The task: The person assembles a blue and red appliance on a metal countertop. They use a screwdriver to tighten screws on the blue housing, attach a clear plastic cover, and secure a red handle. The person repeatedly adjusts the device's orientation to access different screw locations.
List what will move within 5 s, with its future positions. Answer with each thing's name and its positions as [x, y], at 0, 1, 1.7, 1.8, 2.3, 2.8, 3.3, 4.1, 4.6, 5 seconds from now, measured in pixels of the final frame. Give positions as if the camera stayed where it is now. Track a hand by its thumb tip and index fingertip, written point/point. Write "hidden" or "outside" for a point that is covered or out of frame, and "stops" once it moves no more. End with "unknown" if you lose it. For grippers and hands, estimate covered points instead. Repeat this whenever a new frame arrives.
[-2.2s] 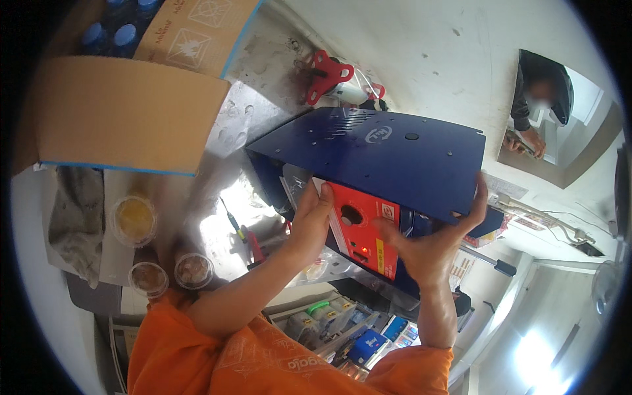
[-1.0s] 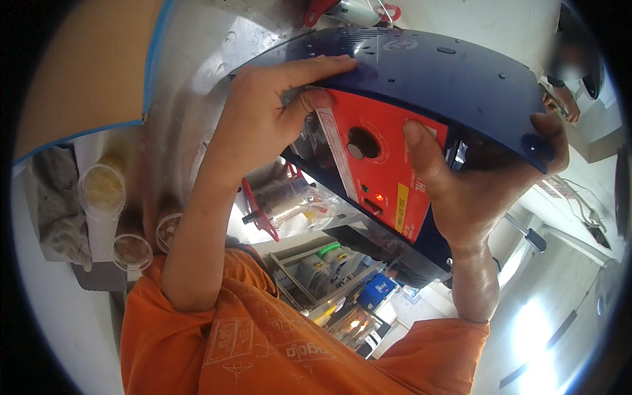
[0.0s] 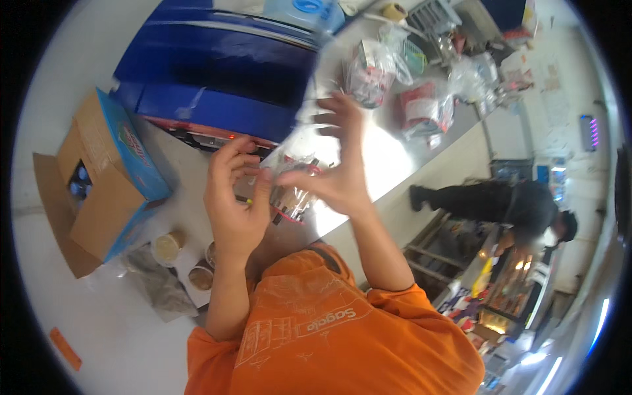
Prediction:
brown film roll with red end plates: [295, 193] [295, 193] [295, 193] [295, 193] [295, 193] [295, 193] [295, 193] [292, 194] [248, 64] [133, 4]
left hand: [264, 169]/[241, 144] [210, 150]/[177, 119] [170, 138]/[167, 115] [154, 134]/[156, 112] [167, 165]/[158, 117] [176, 165]/[159, 110] [202, 148]/[191, 115] [277, 205]/[264, 200] [79, 200]/[75, 133] unknown
right hand: [278, 169]/[331, 94] [282, 135]/[285, 125] [342, 109]/[322, 117] [325, 110]/[317, 106] [234, 153]/[267, 93] [231, 157]/[266, 92] [322, 176]/[326, 160] [312, 173]/[314, 169] [437, 55]/[416, 34] outside

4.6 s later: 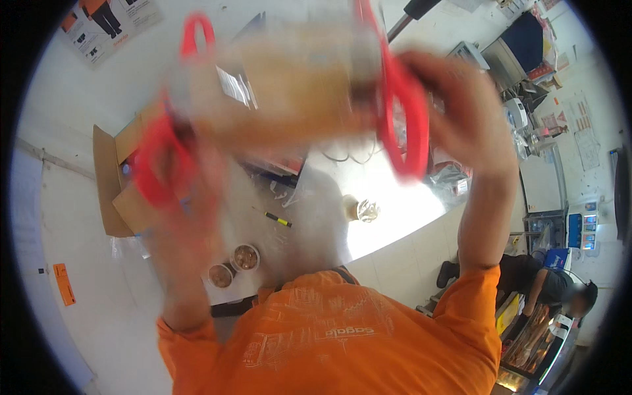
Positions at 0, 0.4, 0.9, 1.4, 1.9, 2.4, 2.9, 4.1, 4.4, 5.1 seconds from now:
brown film roll with red end plates: [281, 89] [224, 42] [246, 87] [250, 93] [246, 100] [238, 110] [240, 106] [226, 135] stops
silvery film roll with red end plates: hidden hidden hidden hidden hidden hidden hidden [319, 79] [319, 79] [248, 93]
left hand: [179, 130]/[173, 104] outside/[179, 3] [196, 68]/[209, 61] [201, 87]/[208, 73] [196, 84]/[204, 72] [176, 93]/[183, 81] [168, 93]/[177, 84] [158, 168]/[143, 159] [143, 84]/[139, 92] [134, 90]/[145, 118]
right hand: [401, 89]/[393, 77] [305, 33]/[307, 33] [331, 99]/[331, 88] [332, 115]/[328, 102] [336, 120]/[329, 103] [319, 147]/[322, 127] [317, 148]/[323, 135] [293, 176]/[293, 132] [299, 75]/[296, 75] [250, 101]/[266, 91]

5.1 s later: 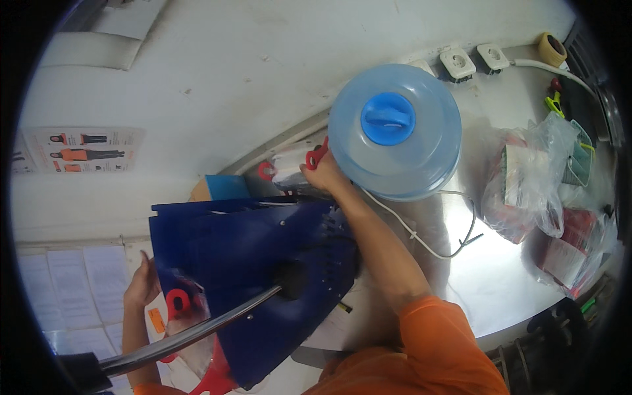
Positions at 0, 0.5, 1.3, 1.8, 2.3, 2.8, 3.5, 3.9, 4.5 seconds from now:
silvery film roll with red end plates: [291, 165] [300, 161] [304, 158] [213, 130] [158, 204] [178, 201] [187, 195] [194, 188] [192, 192]
left hand: [148, 250]/[174, 255] [203, 199]/[209, 184] [278, 171]/[286, 165] [199, 140]/[207, 127] [154, 201]/[156, 182] [159, 203]/[161, 183] [149, 195]/[163, 175] [159, 193]/[168, 173] [155, 195]/[170, 174]
right hand: [298, 171]/[323, 144] [312, 167]/[331, 151] [315, 169]/[345, 156] [252, 116]/[248, 113] [187, 224]/[197, 183] [219, 197]/[235, 163] [239, 183]/[261, 153] [265, 166]/[284, 149] [246, 172]/[273, 148]

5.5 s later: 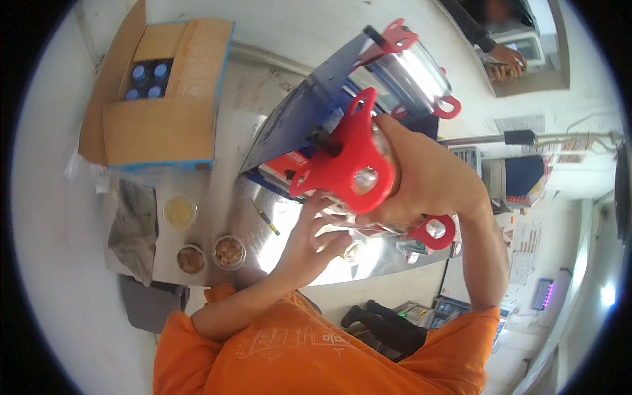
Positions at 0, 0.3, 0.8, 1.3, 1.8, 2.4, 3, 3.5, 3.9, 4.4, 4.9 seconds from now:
brown film roll with red end plates: [380, 176] [368, 174] [372, 177] [363, 192] [426, 217] stops
left hand: [347, 245]/[327, 194] [379, 247]/[351, 182] [336, 219]/[326, 184] [300, 186]/[284, 176] [286, 191]/[266, 180] [169, 139]/[168, 111] [274, 212]/[288, 187] [316, 197]/[299, 171] [356, 204]/[321, 156] [342, 217]/[306, 161] [342, 217]/[319, 172]
right hand: [370, 209]/[380, 123] [348, 203]/[378, 134] [351, 210]/[365, 130] [380, 199]/[391, 121] [473, 257]/[461, 238] [310, 207]/[349, 181] [298, 216]/[303, 198] [332, 208]/[317, 181] [339, 204]/[313, 181] [334, 202]/[309, 180] [335, 203]/[315, 179]

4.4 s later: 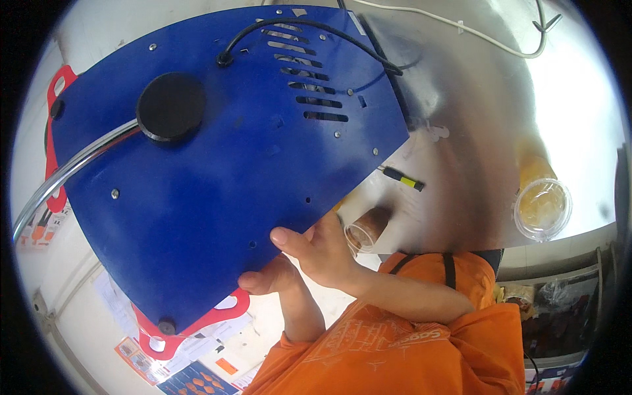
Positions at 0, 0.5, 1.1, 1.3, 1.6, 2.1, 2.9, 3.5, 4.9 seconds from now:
left hand: [230, 280]/[213, 228] [237, 277]/[217, 233] [271, 266]/[223, 253] [270, 264]/[216, 248] [264, 261]/[220, 248] [240, 250]/[227, 242] [243, 259]/[241, 248] [244, 257]/[235, 243] [249, 287]/[234, 259]
right hand: [268, 234]/[282, 183] [270, 234]/[280, 182] [270, 264]/[266, 216] [272, 264]/[268, 204] [276, 258]/[275, 188] [278, 252]/[279, 195] [276, 254]/[277, 181] [280, 244]/[296, 177] [282, 250]/[290, 211]

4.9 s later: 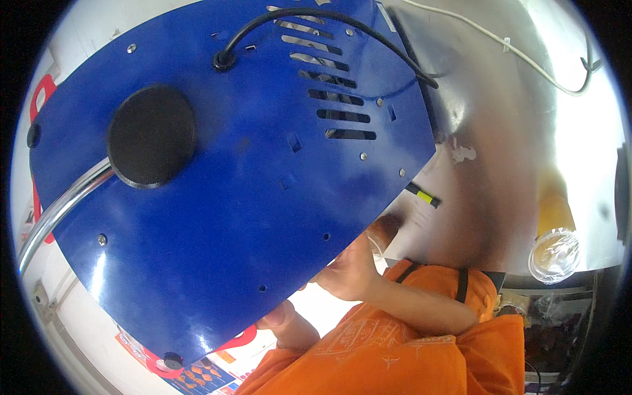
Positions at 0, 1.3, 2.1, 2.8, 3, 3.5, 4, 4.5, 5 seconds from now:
red control panel with black dial: hidden hidden [319, 177] [312, 188] hidden hidden hidden hidden hidden
left hand: [252, 307]/[237, 276] [248, 256]/[225, 252] [323, 222]/[342, 176] [300, 188]/[305, 156] [322, 167]/[333, 140] [300, 214]/[323, 188] [293, 225]/[344, 174] [283, 203]/[321, 161] [307, 235]/[335, 174]
right hand: [289, 272]/[300, 231] [301, 246]/[331, 180] [353, 322]/[355, 308] [279, 220]/[235, 196] [271, 225]/[260, 206] [303, 246]/[258, 217] [304, 242]/[264, 214] [299, 243]/[262, 214] [298, 240]/[260, 210]

